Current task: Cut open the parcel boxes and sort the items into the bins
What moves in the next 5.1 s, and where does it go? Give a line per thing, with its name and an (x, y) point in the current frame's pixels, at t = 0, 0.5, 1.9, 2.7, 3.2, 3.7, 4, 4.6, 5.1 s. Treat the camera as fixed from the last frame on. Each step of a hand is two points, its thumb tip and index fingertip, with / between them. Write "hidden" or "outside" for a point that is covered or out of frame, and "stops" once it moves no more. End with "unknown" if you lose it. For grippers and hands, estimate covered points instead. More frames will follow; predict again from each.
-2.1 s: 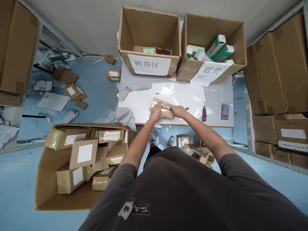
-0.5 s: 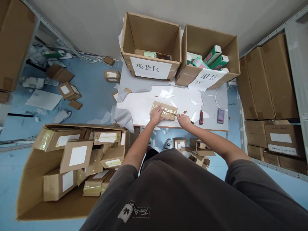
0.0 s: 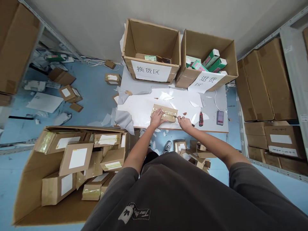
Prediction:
black and yellow utility knife: (186, 121) (185, 122) (178, 115) (182, 123) (180, 119) (181, 121) (182, 124) (186, 128) (183, 124)
left hand: (167, 121)/(165, 113) (167, 121)/(165, 114) (172, 123)/(171, 117) (171, 123)/(171, 117) (171, 124)/(171, 118) (171, 124)/(172, 118) (171, 124)/(172, 119) (170, 117)/(172, 114) (171, 117)/(173, 113)
right hand: (181, 121)/(179, 117) (182, 122)/(180, 118) (175, 115)/(176, 112) (180, 119)/(179, 122) (179, 119)/(178, 120) (178, 120)/(178, 122) (178, 122)/(178, 125) (184, 122)/(182, 126) (180, 122)/(180, 121)

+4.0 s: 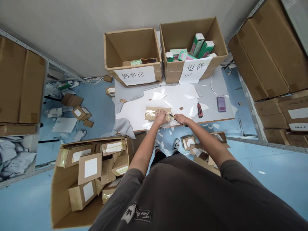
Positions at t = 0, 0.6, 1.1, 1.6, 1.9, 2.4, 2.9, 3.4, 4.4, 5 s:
black and yellow utility knife: (178, 120) (182, 123) (179, 119) (178, 117) (178, 117) (177, 117) (177, 115) (178, 116) (179, 110) (168, 110)
left hand: (168, 122)/(167, 116) (164, 115)/(166, 111) (165, 115)/(168, 110) (165, 117)/(167, 110) (164, 116)/(166, 110) (164, 116)/(166, 111) (164, 115)/(165, 111) (164, 115)/(165, 111) (164, 114)/(165, 111) (150, 116)/(147, 111)
right hand: (174, 119)/(175, 121) (179, 117)/(178, 121) (175, 118)/(175, 117) (175, 118)/(175, 116) (174, 118)/(174, 116) (174, 117)/(174, 115) (174, 116)/(174, 114) (174, 117)/(174, 113) (176, 112)/(176, 109) (161, 111)/(166, 110)

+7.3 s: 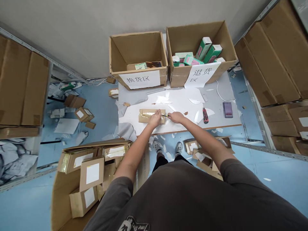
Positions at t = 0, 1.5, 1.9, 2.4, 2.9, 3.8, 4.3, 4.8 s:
black and yellow utility knife: (169, 116) hidden (168, 129) (167, 131) (169, 129) stops

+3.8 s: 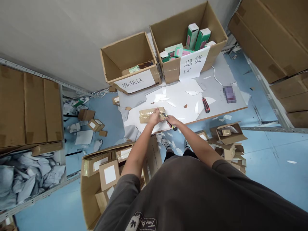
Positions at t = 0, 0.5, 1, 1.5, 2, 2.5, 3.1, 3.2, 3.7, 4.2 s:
black and yellow utility knife: (170, 122) (170, 121) (169, 123) (169, 124) (171, 127) (174, 120) (173, 116) (172, 115) (180, 112) (186, 109)
left hand: (161, 122)/(159, 108) (161, 122)/(159, 108) (162, 122)/(158, 109) (161, 122)/(159, 109) (161, 120)/(160, 111) (160, 116)/(161, 110) (161, 115)/(161, 111) (161, 115)/(162, 112) (161, 114)/(161, 113) (155, 114)/(151, 109)
right hand: (165, 118)/(166, 120) (165, 118)/(166, 120) (165, 118)/(165, 120) (164, 119)/(165, 119) (167, 122)/(168, 124) (171, 116)/(170, 119) (169, 117)/(170, 115) (169, 117)/(170, 115) (177, 113)/(178, 111) (184, 112)/(187, 110)

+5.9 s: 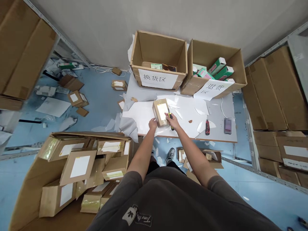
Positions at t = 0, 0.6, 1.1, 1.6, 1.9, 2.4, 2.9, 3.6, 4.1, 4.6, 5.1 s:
black and yellow utility knife: (170, 120) (169, 112) (161, 103) (160, 104) (166, 109) (175, 118) (186, 129) (178, 126) (176, 122) (176, 130) (180, 130)
right hand: (166, 114)/(167, 114) (164, 105)/(167, 108) (162, 107)/(163, 104) (161, 114)/(161, 109) (167, 120)/(168, 116) (176, 128)/(174, 125) (183, 125)/(183, 126) (176, 122)/(176, 127) (174, 121)/(175, 123) (171, 123)/(172, 128) (177, 124)/(178, 128)

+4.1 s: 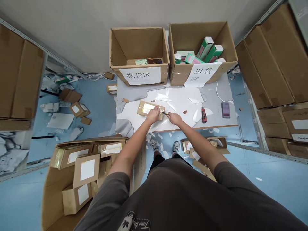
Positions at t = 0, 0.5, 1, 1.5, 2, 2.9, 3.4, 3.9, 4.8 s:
small taped cardboard parcel: (151, 110) (151, 110) (150, 111) (150, 111) (150, 114) (150, 114) (150, 112) (147, 113) (145, 114)
black and yellow utility knife: (168, 116) (169, 124) (173, 123) (170, 118) (169, 117) (174, 114) (165, 115) (160, 114) (164, 117)
left hand: (158, 120)/(161, 111) (157, 120)/(161, 108) (157, 113)/(161, 108) (157, 113)/(161, 109) (157, 113)/(160, 109) (158, 114)/(160, 111) (145, 114)/(144, 108) (146, 120)/(145, 112) (154, 122)/(154, 114)
right hand: (166, 115)/(168, 117) (163, 118)/(165, 122) (169, 118)/(171, 122) (167, 117)/(167, 118) (167, 118)/(168, 117) (171, 115)/(172, 113) (155, 114)/(160, 113) (152, 115)/(158, 114) (162, 116)/(163, 119)

